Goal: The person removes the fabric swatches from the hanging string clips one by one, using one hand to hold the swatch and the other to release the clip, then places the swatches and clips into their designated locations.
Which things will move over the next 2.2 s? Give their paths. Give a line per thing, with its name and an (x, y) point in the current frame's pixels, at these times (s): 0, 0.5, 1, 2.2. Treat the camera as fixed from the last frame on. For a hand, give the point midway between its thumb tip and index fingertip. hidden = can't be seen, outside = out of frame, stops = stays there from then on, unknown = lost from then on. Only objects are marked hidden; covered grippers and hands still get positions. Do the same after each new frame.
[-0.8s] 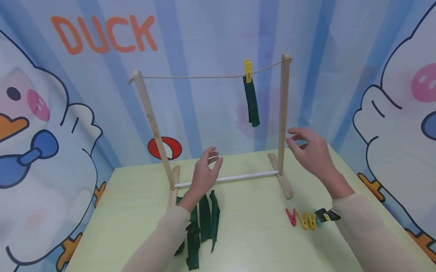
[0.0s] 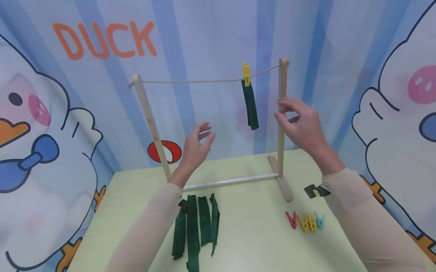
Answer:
left hand: (213, 128) (218, 123) (229, 114) (243, 101)
right hand: (271, 110) (264, 98) (256, 87) (245, 72)

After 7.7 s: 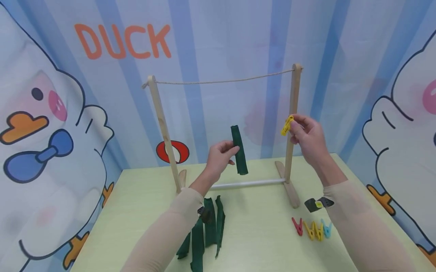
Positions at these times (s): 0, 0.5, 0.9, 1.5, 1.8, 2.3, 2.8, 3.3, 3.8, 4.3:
dark green fabric strip: (239, 150) (237, 166) (234, 182) (235, 200) (232, 203) (233, 212) (234, 217) stops
yellow clothespin: (287, 125) (301, 149) (309, 167) (322, 190) (323, 201) (328, 218) (337, 226) (337, 232) stops
left hand: (237, 145) (235, 159) (231, 174) (232, 189) (230, 193) (229, 201) (230, 206) (228, 201) (231, 205) (230, 207)
right hand: (282, 122) (294, 144) (303, 159) (314, 180) (314, 189) (317, 201) (327, 211) (326, 217) stops

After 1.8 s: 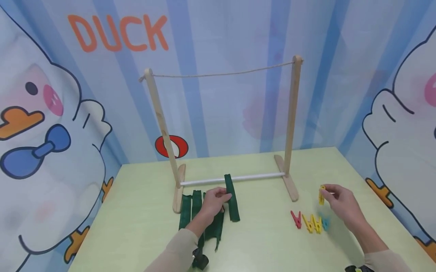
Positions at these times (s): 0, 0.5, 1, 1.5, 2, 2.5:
dark green fabric strip: (232, 198) (233, 206) (233, 211) stops
yellow clothespin: (322, 195) (326, 211) (335, 220) (335, 225) stops
left hand: (229, 188) (229, 196) (229, 200) (228, 196) (230, 200) (229, 201)
right hand: (313, 184) (316, 196) (325, 205) (325, 210) stops

